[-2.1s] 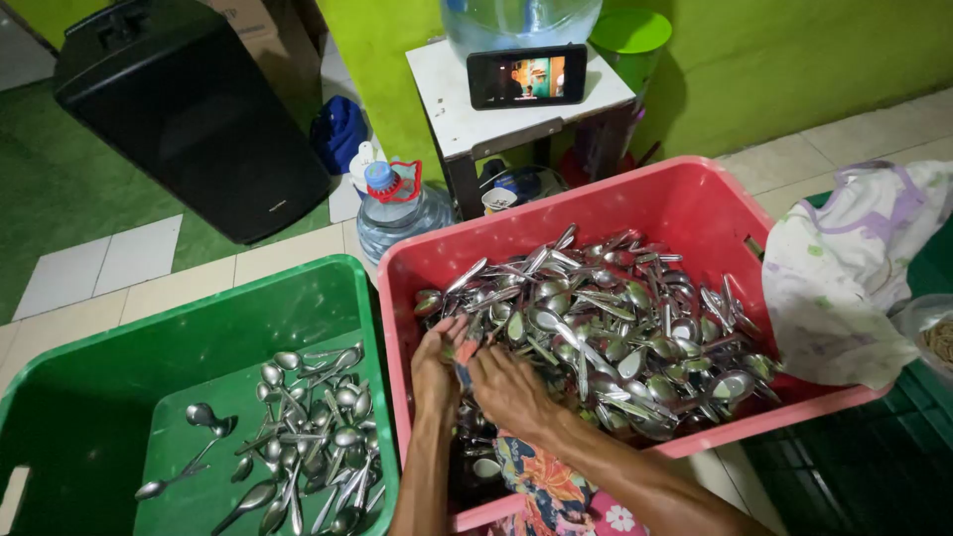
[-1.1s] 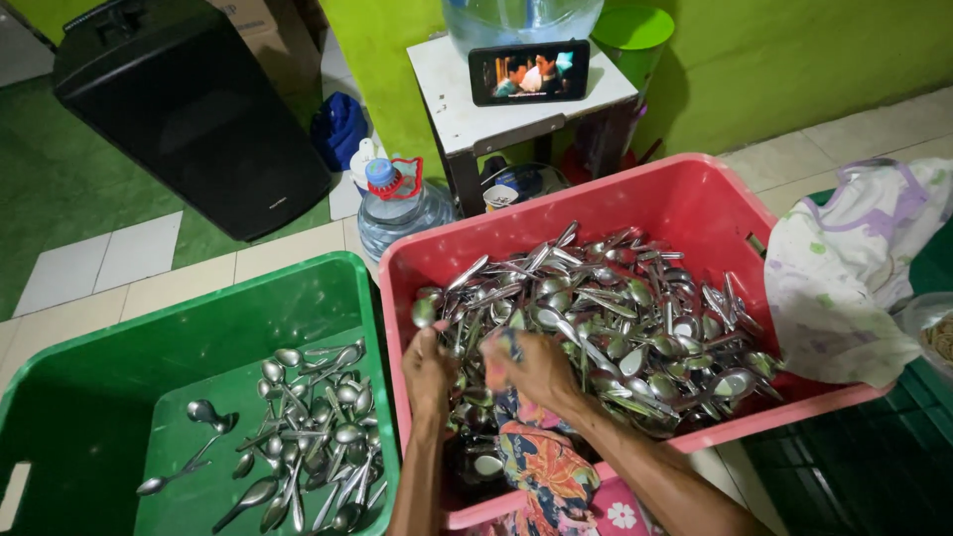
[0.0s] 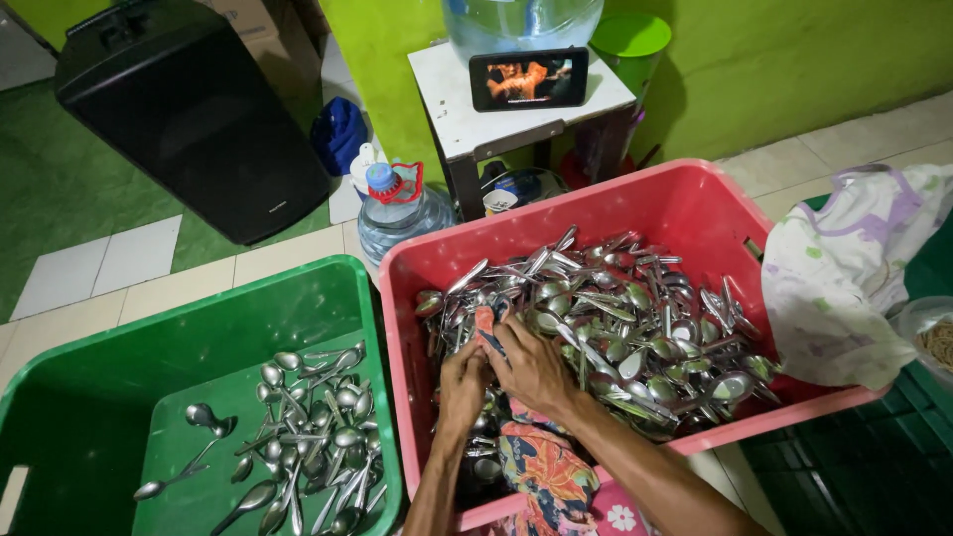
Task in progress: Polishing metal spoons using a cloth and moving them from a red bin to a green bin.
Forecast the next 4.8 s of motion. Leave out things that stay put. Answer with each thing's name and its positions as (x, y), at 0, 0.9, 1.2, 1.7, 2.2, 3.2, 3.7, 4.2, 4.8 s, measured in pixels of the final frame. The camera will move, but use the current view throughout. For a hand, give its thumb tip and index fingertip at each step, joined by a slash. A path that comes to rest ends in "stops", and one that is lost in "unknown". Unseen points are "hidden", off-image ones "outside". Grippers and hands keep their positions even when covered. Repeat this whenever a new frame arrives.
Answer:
floral cloth: (539, 454) (540, 435) (541, 433) (541, 450) (531, 449) (543, 405) (548, 409) stops
bunch of metal spoons: (479, 351) (503, 349) (503, 368) (490, 388) (419, 354) hidden hidden hidden hidden
left hand: (478, 355)/(499, 347) (500, 352)/(510, 373) (507, 355)/(516, 379) (481, 337)/(509, 330) (380, 302)/(410, 300) (481, 350)/(470, 338) (471, 351)/(463, 344) (468, 335)/(462, 335) (497, 345)/(478, 332)
right hand: (486, 344)/(495, 337) (512, 327)/(507, 325) (510, 325)/(506, 328) (483, 352)/(496, 374) (486, 394)/(493, 387) (566, 291)/(557, 287) (568, 299)/(560, 297) (560, 301)/(554, 300) (555, 309)/(556, 312)

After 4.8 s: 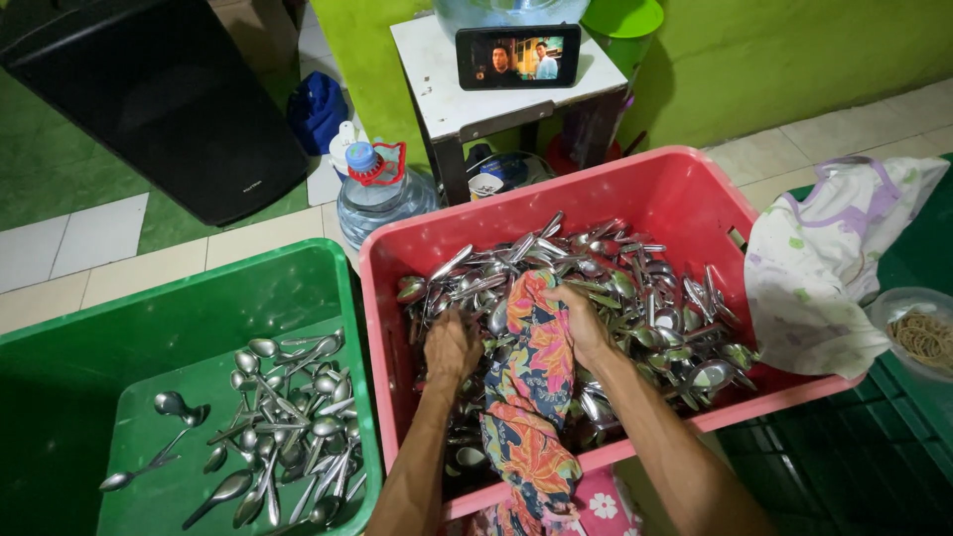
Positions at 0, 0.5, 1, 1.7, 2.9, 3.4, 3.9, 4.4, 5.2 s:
floral cloth: (530, 402) (529, 402) (528, 398) (527, 410) (530, 429) (528, 427) (529, 415) (530, 437) (529, 431)
bunch of metal spoons: (468, 322) (466, 321) (441, 316) (456, 314) (481, 322) (482, 323) (472, 322) stops
left hand: (479, 331)/(460, 317) (477, 337)/(466, 313) (450, 324)/(447, 318) (448, 334)/(460, 334) (478, 339)/(483, 354) (475, 339)/(486, 352) (461, 336)/(484, 351) (471, 337)/(480, 336) (480, 343)/(485, 346)
right hand: (540, 296)/(541, 299) (545, 298)/(545, 300) (534, 296)/(540, 272) (510, 300)/(520, 293) (504, 312)/(511, 301) (509, 306)/(518, 299) (526, 290)/(532, 288) (490, 319)/(492, 310) (496, 305)/(502, 295)

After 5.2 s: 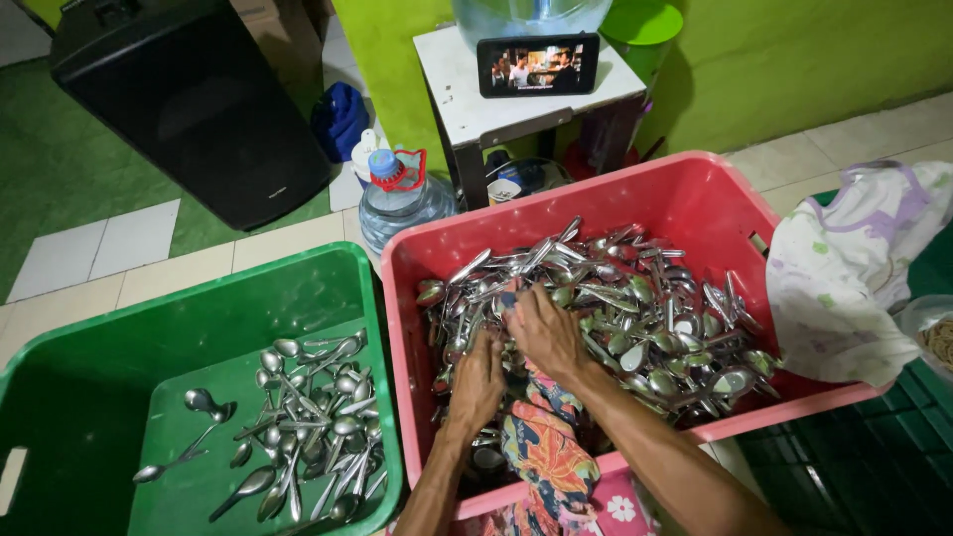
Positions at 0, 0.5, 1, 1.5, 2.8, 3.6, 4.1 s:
floral cloth: (546, 435) (544, 434) (543, 431) (545, 441) (549, 427) stops
bunch of metal spoons: (490, 325) (495, 327) (494, 327) (490, 325) (497, 325) (506, 315) (509, 334)
left hand: (497, 346)/(503, 349) (498, 350)/(503, 352) (493, 351)/(495, 348) (488, 344)/(500, 351) (492, 345)/(504, 354) (492, 341)/(508, 351) (505, 345)/(521, 357)
right hand: (513, 308)/(519, 298) (529, 303)/(534, 291) (528, 302)/(533, 292) (507, 319)/(514, 308) (528, 296)/(535, 287) (542, 270)/(524, 279) (533, 303)/(532, 300)

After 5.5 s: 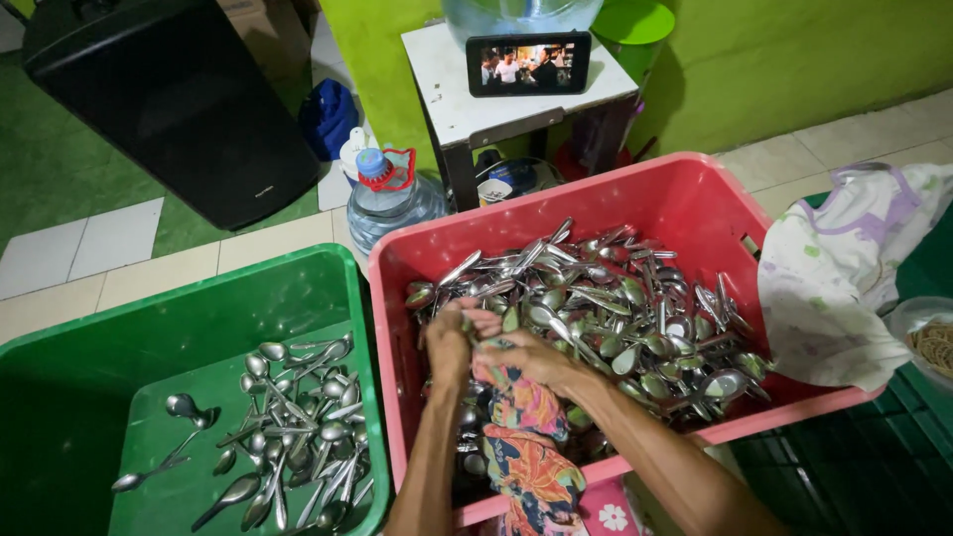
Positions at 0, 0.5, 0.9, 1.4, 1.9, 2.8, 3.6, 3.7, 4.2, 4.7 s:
floral cloth: (532, 450) (531, 459) (531, 459) (528, 445) (532, 423) (530, 438) (528, 440) (529, 439) (533, 441) (535, 446)
bunch of metal spoons: (474, 335) (487, 357) (475, 343) (461, 338) (496, 334) (467, 337) (461, 340) (460, 339) (455, 344) (496, 326)
left hand: (452, 309)/(473, 299) (463, 318)/(478, 323) (469, 313)/(487, 301) (439, 312)/(454, 312) (489, 347)/(486, 353) (466, 332)/(473, 345) (461, 341)/(466, 356) (460, 342)/(464, 357) (430, 329)/(443, 334) (515, 332)/(505, 324)
right hand: (469, 359)/(473, 359) (486, 349)/(486, 333) (493, 357)/(492, 344) (477, 375)/(493, 383) (538, 298)/(545, 307) (505, 339)/(506, 313) (494, 357)/(479, 339) (487, 369)/(486, 358) (502, 356)/(504, 358) (499, 326)/(510, 316)

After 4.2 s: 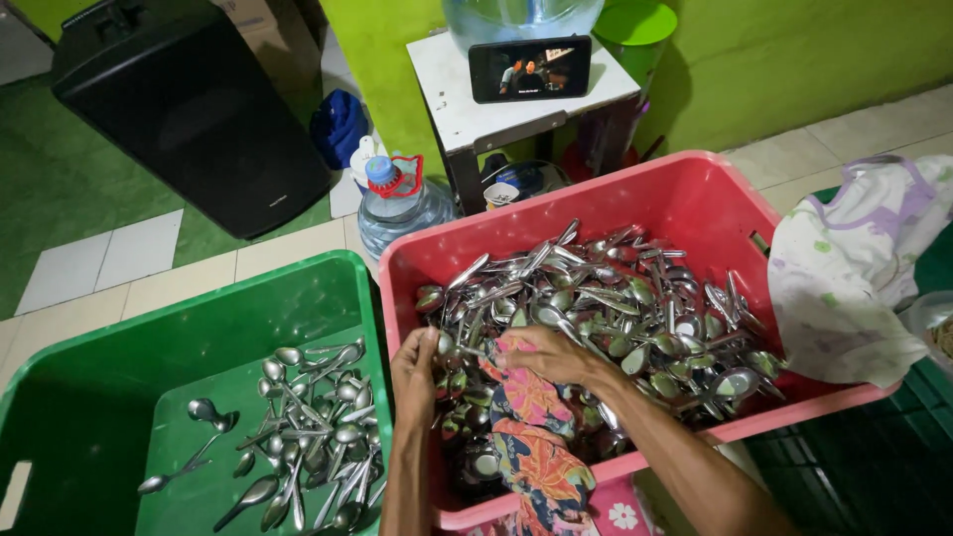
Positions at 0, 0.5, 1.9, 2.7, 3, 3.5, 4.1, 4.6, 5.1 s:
floral cloth: (536, 442) (538, 447) (538, 445) (541, 431) (540, 441) (543, 418) (537, 418) (537, 439) (537, 455)
bunch of metal spoons: (457, 347) (498, 328) (484, 331) (492, 321) (488, 330) (498, 328) (511, 321) (487, 344) (472, 353)
left hand: (432, 332)/(445, 338) (516, 334)/(507, 327) (484, 345)/(501, 345) (483, 346)/(491, 348) (487, 351)/(491, 350) (489, 348)/(496, 348) (499, 348)/(515, 364) (485, 332)/(478, 329) (457, 337)/(479, 325)
right hand: (504, 358)/(507, 360) (501, 328)/(512, 318) (497, 324)/(487, 305) (517, 308)/(523, 294) (523, 316)/(512, 304) (547, 291)/(553, 283) (533, 289)/(526, 283) (488, 337)/(509, 327) (472, 360)/(481, 341)

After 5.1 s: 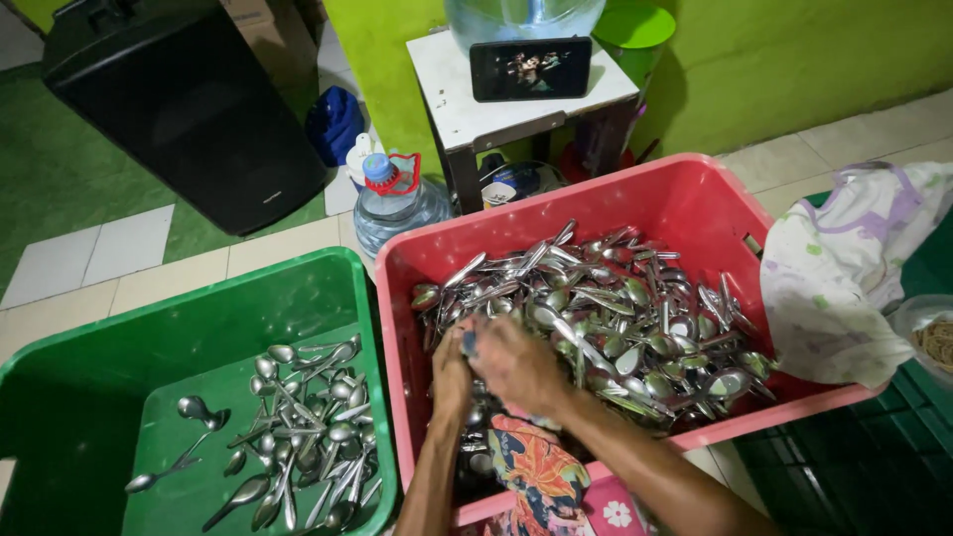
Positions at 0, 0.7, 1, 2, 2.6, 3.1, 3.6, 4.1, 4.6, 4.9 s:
floral cloth: (533, 454) (534, 429) (529, 426) (528, 424) (528, 421) (531, 424) (534, 441) (535, 443) (541, 430) (540, 451)
bunch of metal spoons: hidden hidden hidden hidden (425, 319) (493, 314) (492, 321) (487, 334) (500, 342) (489, 344)
left hand: (455, 335)/(477, 324) (347, 314)/(337, 297) (477, 353)/(457, 342) (438, 337)/(438, 343) (414, 316)/(417, 308) (483, 337)/(479, 318) (483, 337)/(489, 344) (492, 345)/(498, 345) stops
right hand: (469, 359)/(479, 340) (534, 317)/(548, 277) (535, 307)/(536, 290) (524, 314)/(526, 297) (524, 316)/(526, 297) (525, 314)/(523, 294) (503, 323)/(492, 308) (501, 322)/(496, 308) (562, 285)/(565, 270) (495, 334)/(486, 318)

